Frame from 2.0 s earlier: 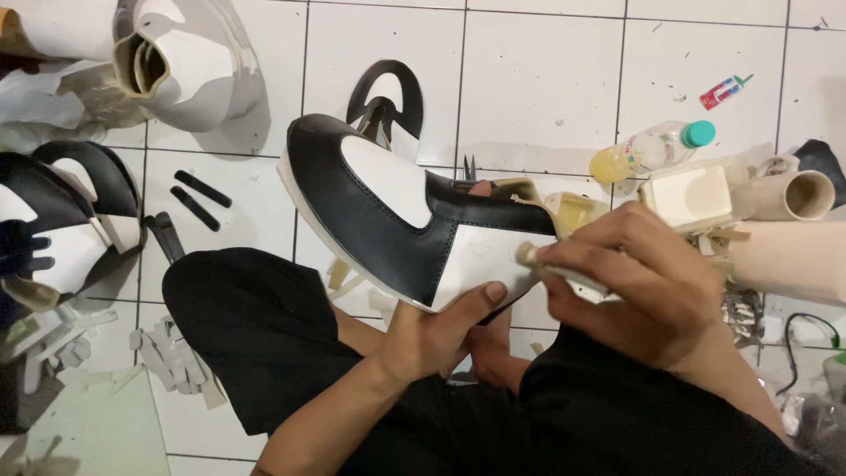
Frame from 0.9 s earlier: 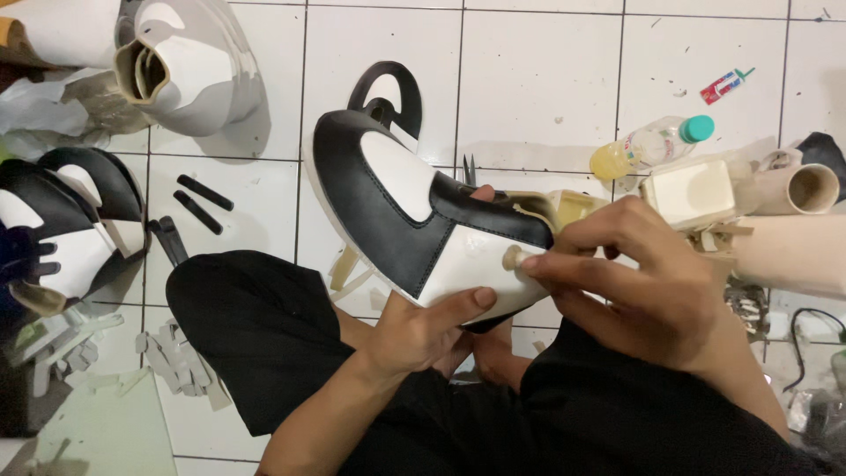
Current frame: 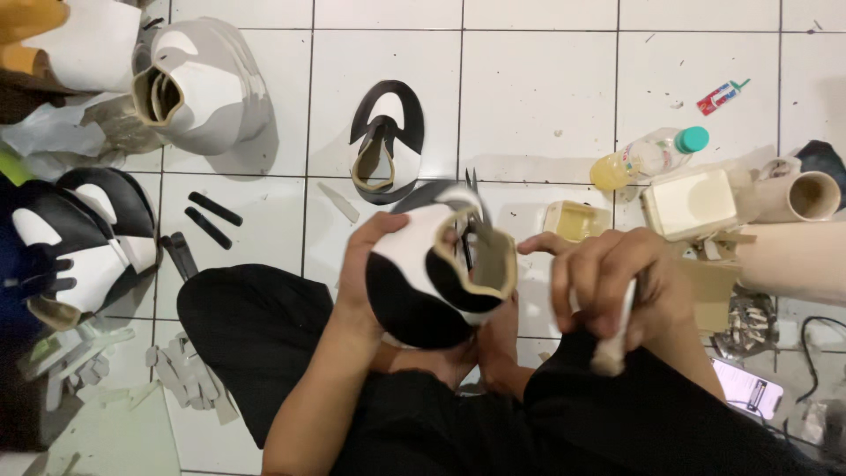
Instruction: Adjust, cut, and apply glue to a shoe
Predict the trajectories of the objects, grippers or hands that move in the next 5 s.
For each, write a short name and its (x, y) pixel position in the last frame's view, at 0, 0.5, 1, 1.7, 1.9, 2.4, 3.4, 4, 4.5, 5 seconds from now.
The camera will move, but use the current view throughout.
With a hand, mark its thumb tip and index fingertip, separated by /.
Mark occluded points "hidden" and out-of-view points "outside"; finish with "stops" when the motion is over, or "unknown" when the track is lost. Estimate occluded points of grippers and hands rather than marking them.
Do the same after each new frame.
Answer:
black and white shoe upper: (439, 268) (423, 245) (381, 171) (392, 164) (400, 179) (410, 205) (470, 235) (454, 234) (452, 234) (458, 242)
white-handled glue brush: (617, 324) (524, 291) (599, 218) (610, 239) (602, 254) (642, 249) (567, 239) (537, 258) (532, 254) (529, 250)
left hand: (405, 226)/(454, 223) (357, 178)/(446, 179) (363, 222)/(366, 196) (313, 163)/(338, 119) (364, 183)/(374, 148) (374, 186)/(396, 156) (430, 221)/(405, 194) (461, 267)/(439, 217) (464, 266)/(446, 212) (453, 255)/(438, 208)
right hand: (628, 360)/(612, 342) (521, 324)/(503, 301) (591, 229)/(597, 219) (598, 244)/(610, 235) (595, 259)/(604, 253) (633, 252)/(648, 249) (551, 251)/(571, 233) (531, 257)/(546, 256) (522, 254)/(538, 250) (524, 258)/(535, 246)

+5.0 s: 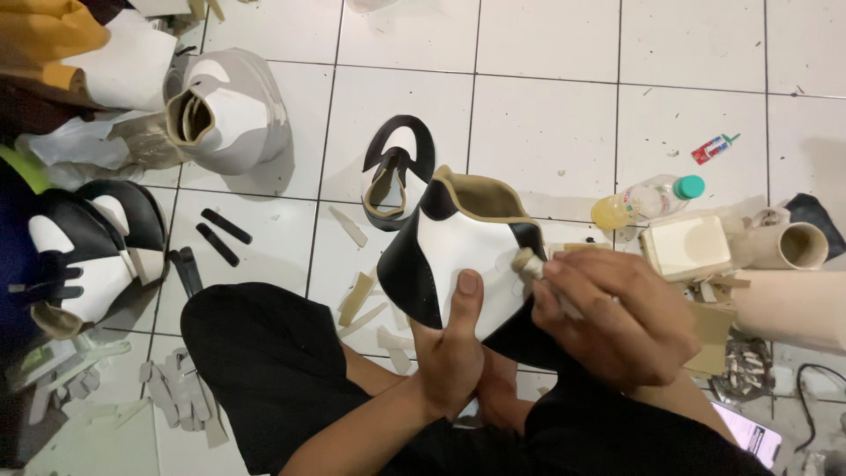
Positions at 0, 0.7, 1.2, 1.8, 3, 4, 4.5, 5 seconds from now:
black and white shoe upper: (473, 268) (487, 283) (483, 281) (493, 284) (483, 277) (485, 267) (469, 255) (469, 256)
white-handled glue brush: (545, 279) (556, 269) (537, 264) (563, 250) (542, 260) (632, 242) (534, 271) (536, 286)
left hand: (469, 280)/(455, 236) (472, 265)/(483, 238) (474, 272)/(474, 230) (464, 253)/(472, 230) (469, 260)/(476, 227) (469, 264)/(478, 234) (465, 264)/(467, 223) (478, 277)/(478, 238)
right hand: (539, 286)/(551, 275) (537, 269)/(538, 262) (534, 272)/(531, 264) (540, 264)/(544, 245) (519, 269)/(516, 252) (611, 248)/(640, 238) (535, 274)/(533, 275) (522, 287)/(516, 276)

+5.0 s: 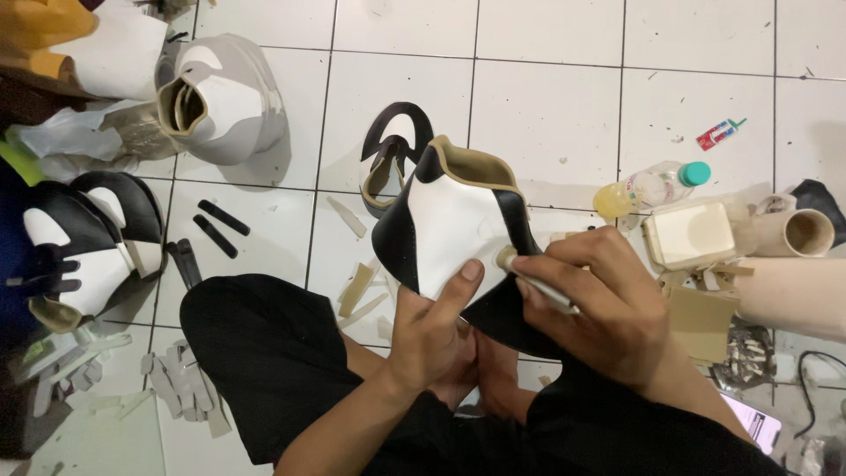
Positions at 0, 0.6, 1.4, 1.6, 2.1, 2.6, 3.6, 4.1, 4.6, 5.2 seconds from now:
black and white shoe upper: (469, 249) (470, 249) (479, 263) (476, 265) (359, 123) (369, 46) (372, 70) stops
black and white shoe upper: (395, 153) (395, 153) (395, 153) (395, 153) (395, 153) (395, 153) (433, 159) (471, 204) hidden (470, 194)
white-handled glue brush: (538, 279) (524, 282) (584, 264) (534, 268) (690, 223) (650, 230) (618, 272) (616, 287) (688, 259) (578, 269)
left hand: (479, 270)/(479, 230) (478, 270)/(490, 245) (468, 265)/(473, 222) (470, 267)/(475, 223) (325, 125)/(360, 106) (429, 115)/(420, 106) (383, 187)/(367, 183) (373, 186)/(396, 189) (422, 207)/(424, 163) (457, 260)/(474, 234)
right hand: (524, 280)/(517, 269) (518, 295)/(509, 271) (568, 277)/(584, 260) (522, 275)/(528, 264) (682, 227)/(707, 219) (648, 235)/(659, 227) (608, 279)/(617, 274) (607, 294)/(618, 289) (684, 256)/(689, 255) (563, 285)/(570, 263)

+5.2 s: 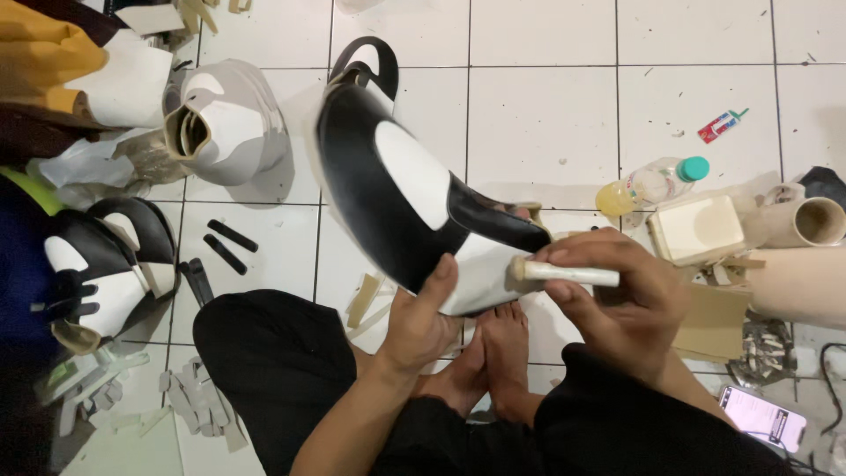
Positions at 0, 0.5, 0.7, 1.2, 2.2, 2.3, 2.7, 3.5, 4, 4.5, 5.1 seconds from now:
black and white shoe upper: (426, 212) (429, 218) (443, 218) (445, 220) (440, 234) (445, 235) (453, 233) (424, 231) (421, 237) (422, 241) (428, 245)
white-handled glue brush: (566, 272) (574, 291) (565, 295) (550, 290) (571, 285) (557, 286) (549, 285) (605, 285) (566, 282) (566, 285) (612, 281)
left hand: (451, 267)/(468, 241) (480, 280)/(486, 241) (470, 279)/(482, 241) (478, 278)/(490, 239) (474, 259)/(503, 242) (475, 263)/(498, 274) (483, 274)/(485, 310) (492, 297)/(487, 257) (501, 305)/(473, 229) (499, 304)/(472, 228) (495, 306)/(486, 256)
right hand: (551, 289)/(558, 267) (554, 299)/(559, 288) (546, 303)/(552, 288) (535, 297)/(537, 281) (550, 293)/(561, 277) (537, 292)/(544, 278) (529, 290)/(533, 282) (584, 291)/(594, 277) (544, 287)/(552, 277) (545, 291)/(551, 280) (581, 283)/(594, 275)

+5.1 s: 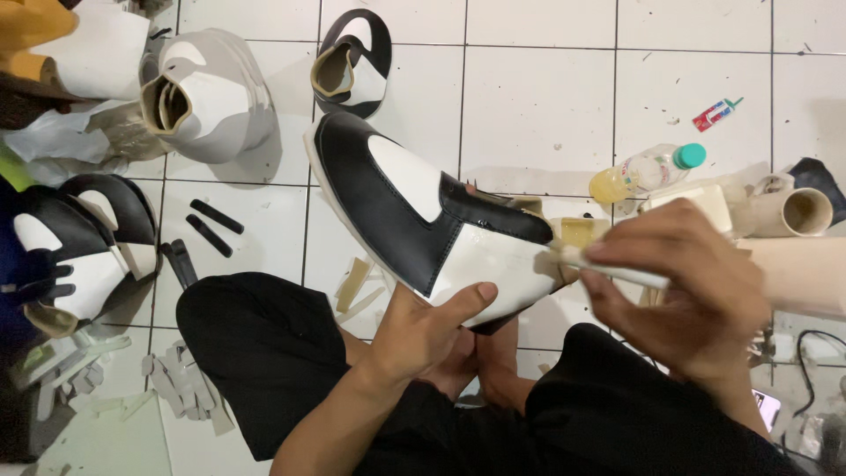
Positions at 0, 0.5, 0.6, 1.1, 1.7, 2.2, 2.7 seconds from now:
black and white shoe upper: (426, 225) (428, 218) (432, 218) (456, 268) (457, 257) (463, 256) (453, 244)
white-handled glue brush: (611, 267) (663, 258) (716, 256) (566, 364) (518, 214) (554, 237) (548, 272)
left hand: (489, 291)/(480, 241) (484, 297)/(475, 242) (478, 299)/(466, 216) (428, 195)/(507, 216) (470, 268)/(473, 234) (429, 213)/(429, 190) (466, 280)/(447, 251)
right hand: (579, 269)/(593, 260) (637, 261)/(656, 248) (705, 277)/(714, 250) (570, 389)/(552, 385) (515, 232)/(504, 214) (560, 256)/(558, 244) (526, 261)/(537, 259)

